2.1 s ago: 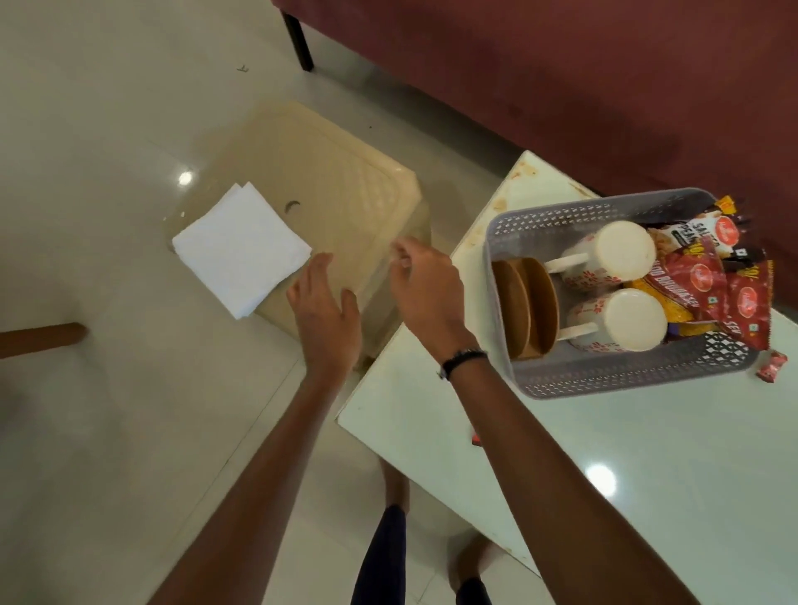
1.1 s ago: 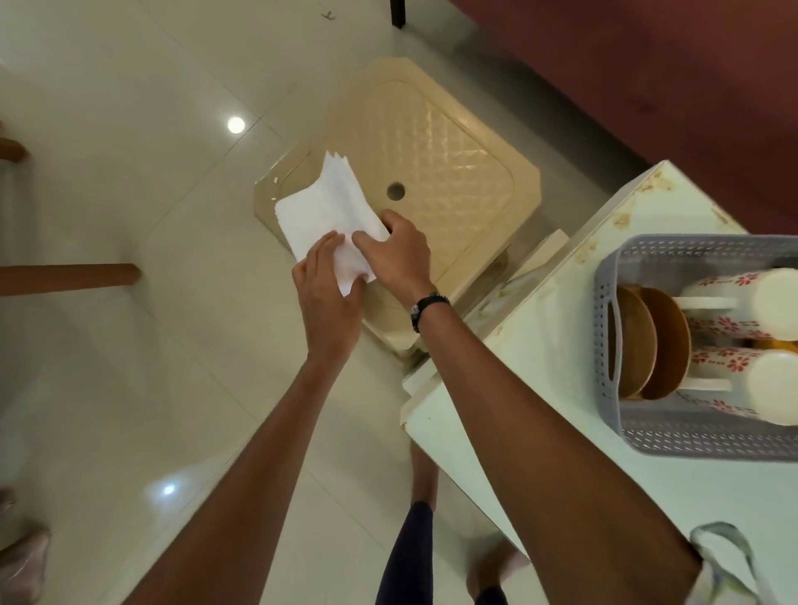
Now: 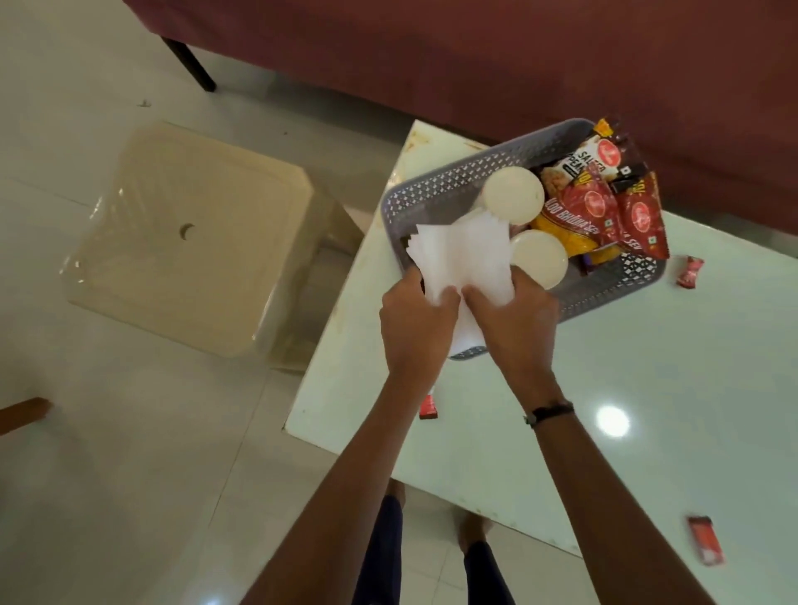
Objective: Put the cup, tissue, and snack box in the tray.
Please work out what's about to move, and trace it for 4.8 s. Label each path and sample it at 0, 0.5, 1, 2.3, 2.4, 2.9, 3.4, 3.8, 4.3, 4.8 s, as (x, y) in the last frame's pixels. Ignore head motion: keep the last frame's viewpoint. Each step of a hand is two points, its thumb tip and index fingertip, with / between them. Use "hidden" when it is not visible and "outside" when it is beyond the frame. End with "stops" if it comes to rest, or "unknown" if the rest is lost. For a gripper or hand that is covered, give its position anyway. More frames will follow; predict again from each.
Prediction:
stack of white tissues: (463, 272) (438, 251) (437, 252) (443, 272) (443, 272) (443, 272) (449, 272) (547, 305) (599, 386) (605, 375)
grey perforated plastic tray: (524, 237) (524, 237) (524, 237) (524, 237) (524, 237) (515, 240) (526, 244) (644, 317) (683, 416) (686, 402)
left hand: (452, 281)/(434, 268) (440, 264)/(431, 260) (444, 260)/(432, 260) (412, 288)/(407, 276) (413, 282)/(394, 268) (400, 252)/(420, 266) (403, 235)/(416, 268) (521, 246)/(509, 269) (596, 330)/(586, 358) (582, 314)/(581, 351)
right hand: (470, 281)/(491, 265) (452, 261)/(460, 247) (458, 263)/(462, 258) (644, 189)/(631, 189) (692, 170)/(669, 169) (641, 160)/(634, 179) (642, 168)/(611, 190) outside/(768, 282) outside/(779, 411) outside

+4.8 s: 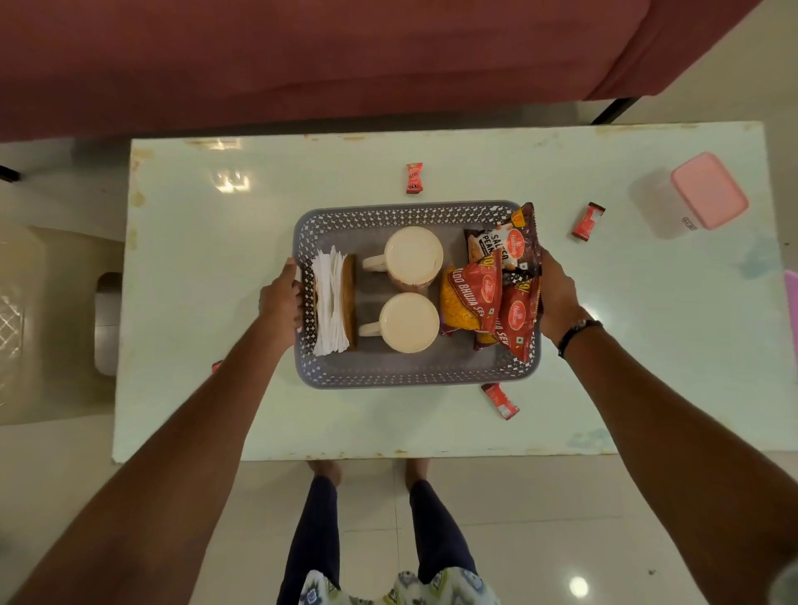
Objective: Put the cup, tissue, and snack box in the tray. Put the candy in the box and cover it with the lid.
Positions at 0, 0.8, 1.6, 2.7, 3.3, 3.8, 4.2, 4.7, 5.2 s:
small clear plastic box: (690, 202) (690, 202) (690, 202) (633, 327) (651, 334) (643, 334) (622, 308) (596, 299) (596, 299)
pink plastic lid: (710, 190) (710, 190) (710, 190) (662, 324) (682, 337) (703, 333) (714, 313) (710, 299) (697, 292)
left hand: (296, 257)/(295, 290) (296, 312)/(286, 314) (528, 350)/(522, 337) (668, 310)/(628, 312) (720, 316)/(657, 312) (695, 311)/(640, 314) (638, 296)/(610, 287) (606, 297)/(583, 287) (595, 369)/(586, 357)
right hand: (524, 247)/(509, 261) (573, 333)/(567, 336) (608, 348)/(609, 341) (663, 329)/(665, 312) (692, 353)/(676, 320) (722, 344)/(689, 319) (730, 319)/(700, 306) (719, 311)/(712, 299) (695, 368)/(699, 360)

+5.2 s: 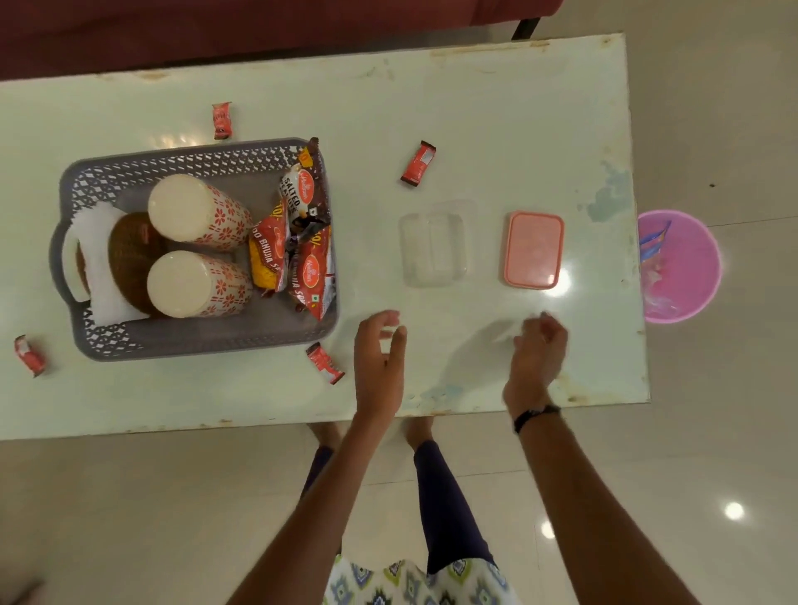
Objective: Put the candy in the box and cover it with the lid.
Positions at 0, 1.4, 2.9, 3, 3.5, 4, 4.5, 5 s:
red wrapped candy: (30, 355) (30, 355) (30, 355) (30, 355) (30, 355) (25, 348) (20, 333) (147, 246)
red wrapped candy: (222, 120) (222, 120) (222, 120) (222, 120) (194, 125) outside (3, 284) (182, 231)
red wrapped candy: (324, 363) (394, 287) hidden hidden hidden hidden hidden hidden
left hand: (401, 325)/(398, 313) (392, 267)/(379, 262) (118, 135)/(110, 132) (85, 129)/(77, 123) (3, 157)/outside (23, 333)/(1, 335) outside/(2, 318) (146, 247)/(148, 237)
right hand: (527, 321)/(535, 312) (416, 169)/(410, 165) (194, 93)/(182, 90) (199, 94)/(190, 87) (190, 140)/(194, 129) outside outside (148, 245)/(165, 248)

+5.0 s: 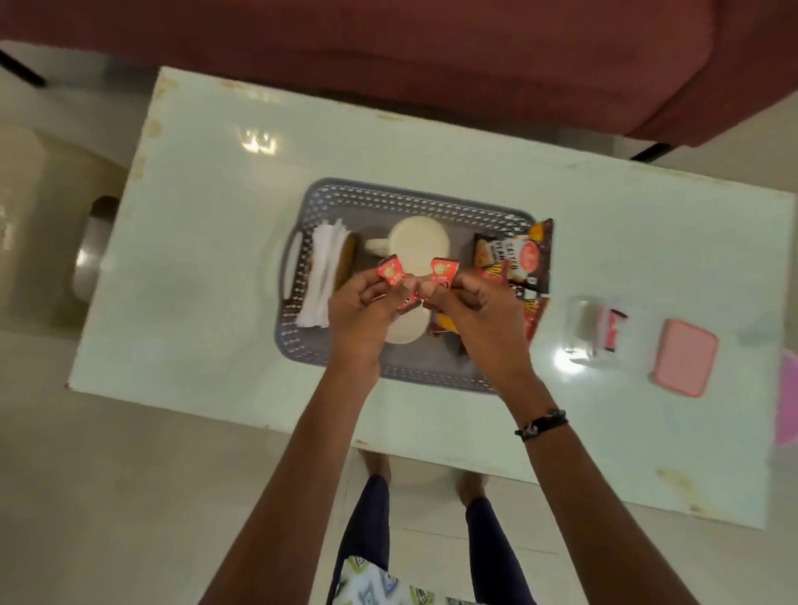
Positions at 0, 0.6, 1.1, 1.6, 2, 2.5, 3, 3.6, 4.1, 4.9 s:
small clear plastic box: (596, 332) (596, 332) (596, 332) (608, 327) (608, 326) (609, 326) (605, 326) (603, 333) (590, 330) (533, 312)
pink plastic lid: (685, 358) (685, 358) (685, 358) (671, 352) (642, 331) (623, 323) (614, 324) (611, 332) (596, 328) (539, 309)
red wrapped candy: (397, 277) (631, 318) (628, 332) (628, 332) hidden hidden hidden hidden hidden hidden
red wrapped candy: (441, 274) (688, 348) (639, 340) (639, 340) hidden hidden hidden hidden hidden hidden
left hand: (412, 282)/(401, 270) (650, 329)/(628, 327) (617, 339)/(605, 324) (607, 341)/(607, 293) (601, 336)/(602, 296) (602, 317)/(601, 298) (599, 315)/(605, 297) (606, 343)/(593, 336) (593, 345)/(581, 322) (567, 363)/(565, 316)
right hand: (429, 284)/(429, 287) (699, 354)/(685, 349) (686, 358)/(705, 345) (668, 352)/(698, 352) (631, 322)/(666, 303) (618, 315)/(652, 293) (602, 320)/(644, 294) (636, 342)/(635, 336) (625, 339)/(623, 327) (566, 327)/(570, 309)

